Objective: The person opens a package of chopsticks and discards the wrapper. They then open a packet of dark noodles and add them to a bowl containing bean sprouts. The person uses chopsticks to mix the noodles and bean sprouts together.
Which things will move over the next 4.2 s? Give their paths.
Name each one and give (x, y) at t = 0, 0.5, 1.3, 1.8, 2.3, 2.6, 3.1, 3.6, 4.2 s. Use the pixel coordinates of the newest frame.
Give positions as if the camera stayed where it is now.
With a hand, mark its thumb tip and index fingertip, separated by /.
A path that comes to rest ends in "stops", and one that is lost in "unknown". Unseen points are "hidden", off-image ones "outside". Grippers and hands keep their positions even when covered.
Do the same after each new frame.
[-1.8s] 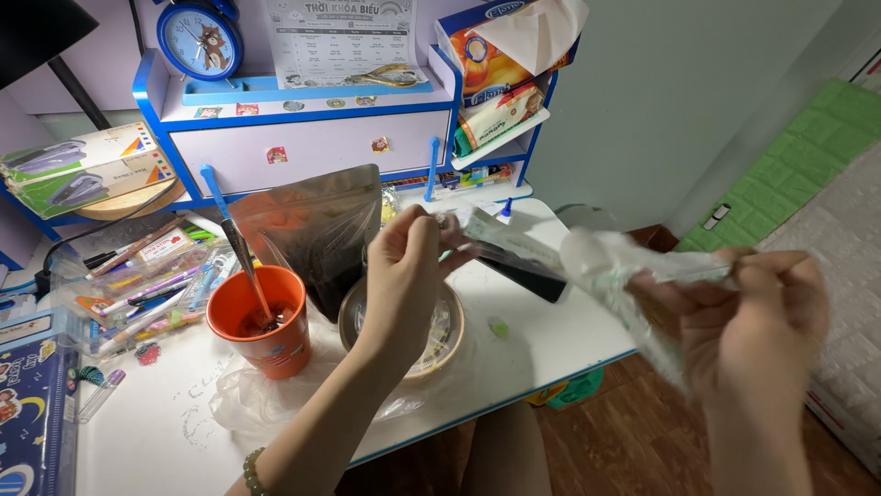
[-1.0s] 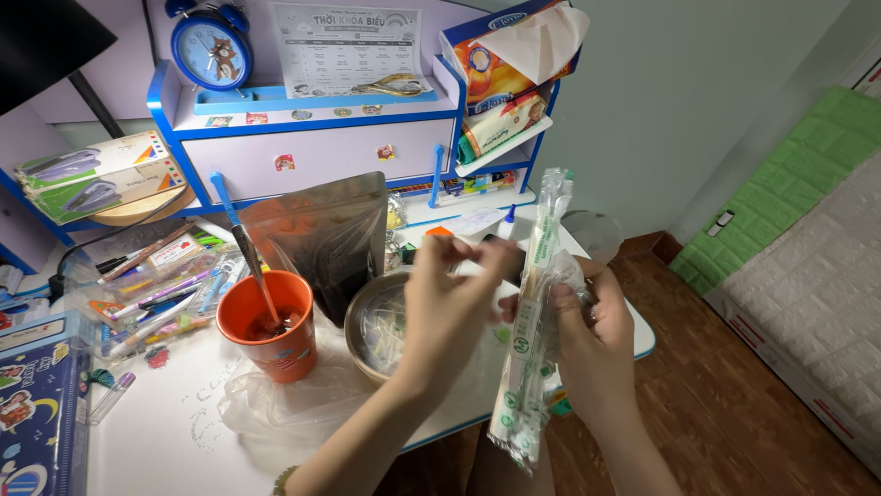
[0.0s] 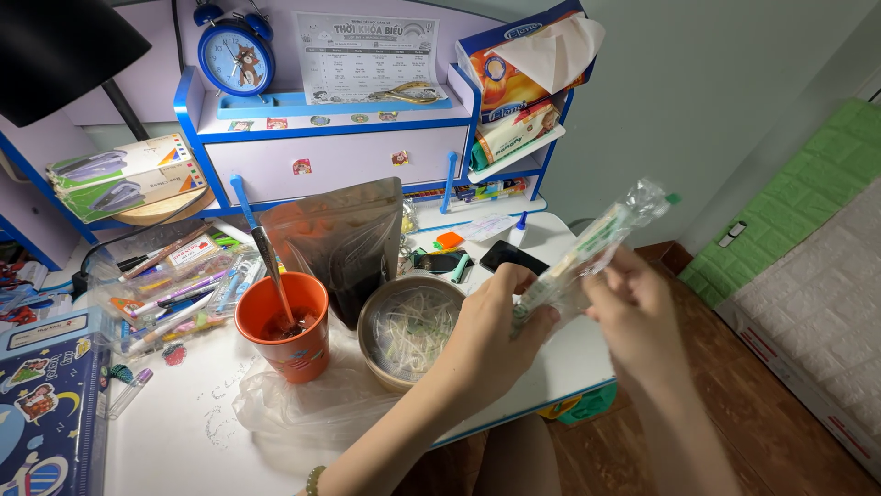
wooden chopsticks: (575, 265) (563, 255) (513, 245) (498, 245) (473, 240) (488, 243) (500, 282) (512, 278) (507, 259)
clear plastic wrapper with green print: (585, 258) (579, 254) (535, 242) (520, 238) (497, 282) (509, 271) (532, 320) (532, 320) (525, 322)
left hand: (555, 310)/(532, 284) (535, 301)/(520, 279) (512, 280)/(507, 271) (498, 268)/(493, 262) (472, 245)/(478, 268) (491, 258)/(488, 286) (444, 229)/(467, 237) (506, 253)/(501, 250) (511, 252)/(491, 256)
right hand: (588, 273)/(579, 247) (585, 273)/(569, 257) (663, 221)/(633, 225) (517, 271)/(516, 268) (516, 281)/(509, 280) (496, 289)/(509, 291) (515, 311)/(522, 319) (520, 268)/(515, 282) (523, 261)/(518, 273)

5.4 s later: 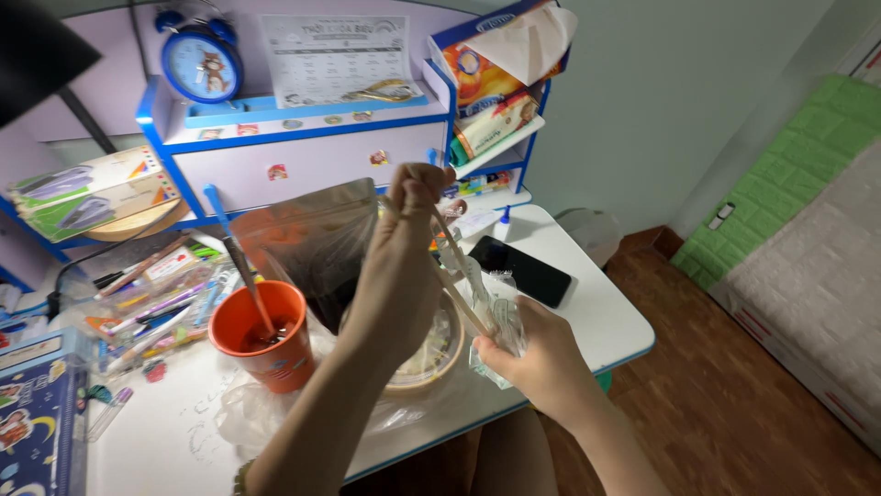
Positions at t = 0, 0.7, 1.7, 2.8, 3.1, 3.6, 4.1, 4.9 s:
wooden chopsticks: (461, 282) (669, 378) outside (641, 474) outside (595, 458) (557, 324) (367, 379)
clear plastic wrapper with green print: (496, 314) (685, 380) (589, 358) (600, 347) (602, 347) (602, 347) hidden hidden
white plastic spoon: hidden outside (602, 460) (626, 457) (607, 462) (673, 462) hidden hidden
left hand: (416, 186)/(452, 192) (615, 356)/(638, 387) outside (628, 480)/(635, 477) outside (704, 488)/(700, 495) (516, 253)/(529, 261) (362, 448)/(348, 444)
right hand: (476, 341)/(487, 323) (646, 414)/(641, 416) (550, 395)/(570, 387) (579, 403)/(577, 371) (553, 415)/(547, 410) (666, 386)/(654, 379) (569, 395)/(580, 398) (402, 431)/(410, 417)

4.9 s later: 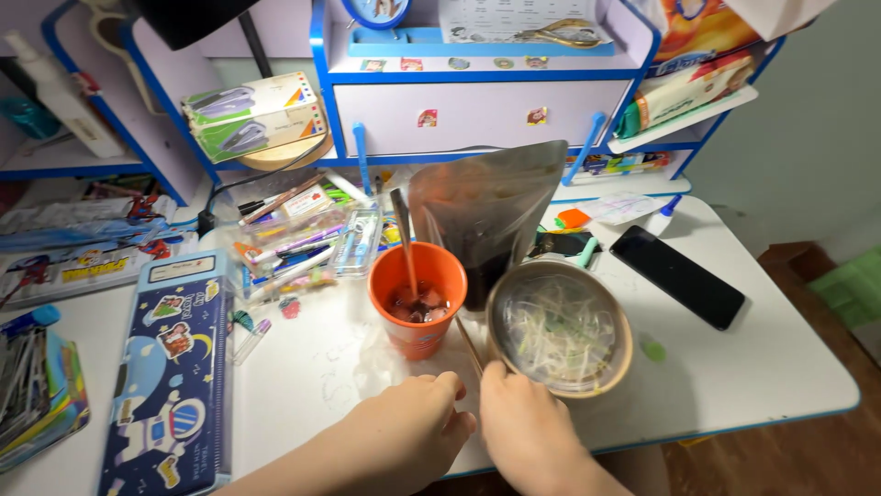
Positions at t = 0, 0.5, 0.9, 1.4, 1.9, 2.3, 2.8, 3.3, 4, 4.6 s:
wooden chopsticks: (472, 351) (496, 384) stops
white plastic spoon: hidden hidden hidden hidden hidden hidden hidden hidden (865, 480) (803, 377)
clear plastic bowl lid: (557, 328) (557, 328) (581, 329) (589, 319) (591, 324) (588, 326) (611, 330) (774, 320) (744, 371) (744, 371)
left hand: (466, 423)/(446, 413) (488, 395)/(473, 389) (556, 390)/(542, 307) (563, 375)/(562, 305) (535, 318)/(528, 289) (527, 320)/(524, 290) (592, 282)/(596, 255) (597, 269)/(577, 268) (617, 321)/(603, 309) (613, 296)/(594, 295)
right hand: (491, 408)/(501, 397) (531, 339)/(531, 322) (561, 263)/(562, 268) (588, 242)/(582, 252) (596, 239)/(591, 253) (583, 238)/(577, 246) (639, 218)/(618, 234) outside/(869, 277) (749, 434)/(751, 423) (648, 342)/(650, 339)

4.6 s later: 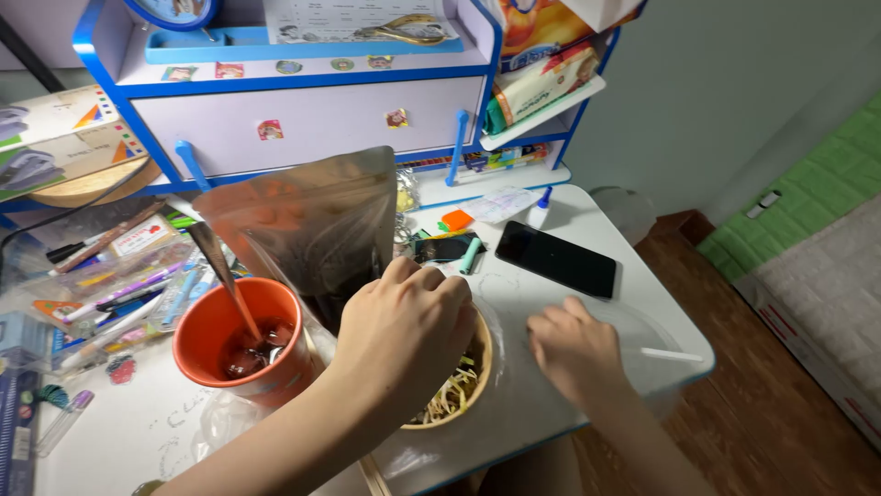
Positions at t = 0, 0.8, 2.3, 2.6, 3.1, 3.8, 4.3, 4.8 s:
white plastic spoon: (668, 355) (482, 211) (392, 270) (457, 322) (417, 327) (414, 310) (404, 322) (409, 322)
translucent zip pouch of dark sauce: (310, 234) (355, 233) (339, 256) (336, 255) (332, 260) (337, 254) (339, 253) (361, 251)
left hand: (465, 314)/(449, 314) (298, 191)/(301, 180) (309, 195)/(312, 185) (314, 195)/(331, 188) (314, 192)/(333, 183) (324, 188)/(334, 185) (360, 202)/(348, 210) (376, 215)/(364, 219)
right hand: (534, 339)/(537, 335) (456, 199)/(457, 202) (379, 188)/(396, 232) (367, 164)/(369, 213) (356, 170)/(350, 209) (358, 179)/(351, 204) (382, 191)/(383, 209) (367, 186)/(358, 206)

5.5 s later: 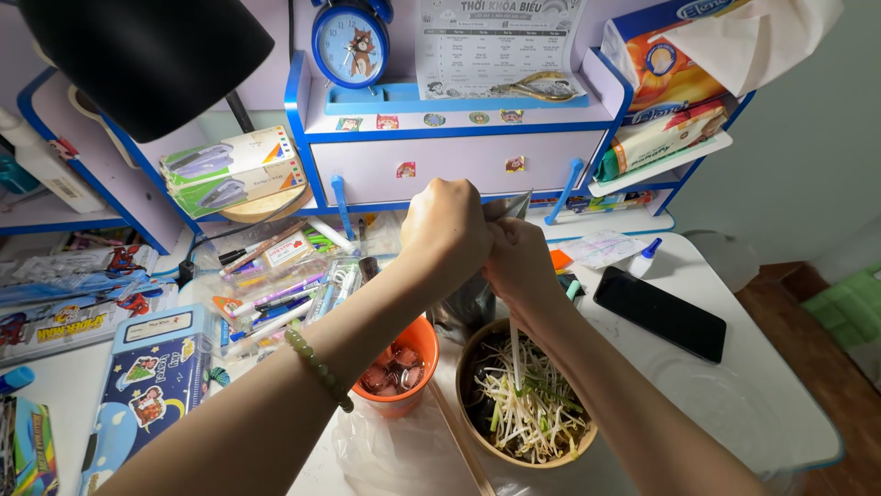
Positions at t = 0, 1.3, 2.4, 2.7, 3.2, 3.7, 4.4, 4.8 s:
white plastic spoon: (516, 351) hidden (795, 326) outside outside hidden hidden hidden
translucent zip pouch of dark sauce: (471, 282) (486, 266) (689, 204) (807, 291) (783, 371) (732, 390) (699, 389) (701, 386)
left hand: (483, 233)/(466, 229) (466, 202)/(459, 195) (696, 60)/(663, 19) outside/(815, 119) (858, 479)/(647, 332) (799, 466)/(617, 382) (782, 464)/(618, 411) (797, 465)/(639, 411)
right hand: (481, 224)/(474, 245) (503, 237)/(516, 264) (768, 174)/(753, 193) outside outside (829, 335)/(810, 332) (776, 341)/(754, 338) (784, 334)/(760, 331)

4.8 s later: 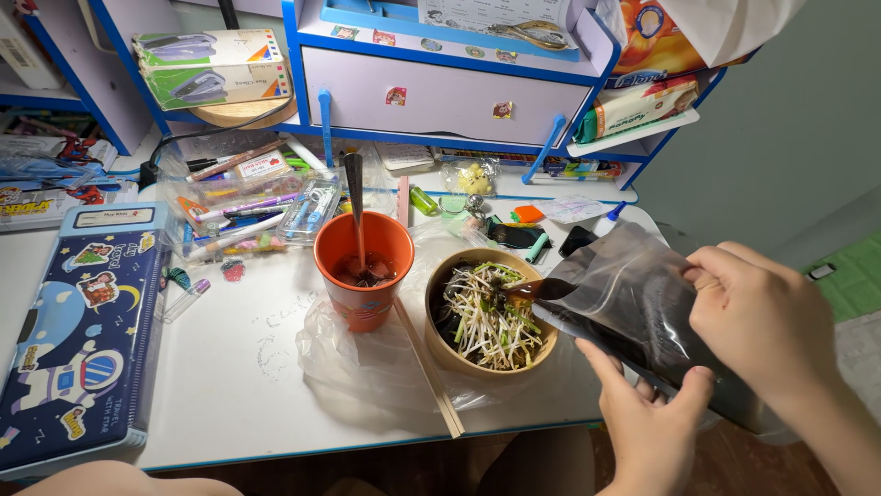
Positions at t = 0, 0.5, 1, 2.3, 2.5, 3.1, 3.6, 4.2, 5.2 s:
white plastic spoon: hidden hidden hidden hidden hidden hidden hidden (807, 233) (812, 450)
translucent zip pouch of dark sauce: (637, 314) (641, 315) (637, 302) (622, 285) (619, 291) (621, 276) (616, 279) (689, 270) (758, 383)
left hand: (701, 373)/(582, 338) (717, 382)/(592, 339) (723, 370)/(608, 328) (726, 349)/(623, 298) (735, 366)/(618, 315) (741, 337)/(636, 289) (739, 350)/(629, 294) (684, 364)/(614, 305) (673, 454)/(671, 423)
right hand: (712, 271)/(693, 269) (720, 281)/(698, 276) (714, 261)/(695, 257) (681, 236)/(672, 240) (682, 249)/(661, 246) (665, 230)/(652, 236) (668, 230)/(652, 234) (766, 213)/(757, 214) (802, 424)/(800, 425)

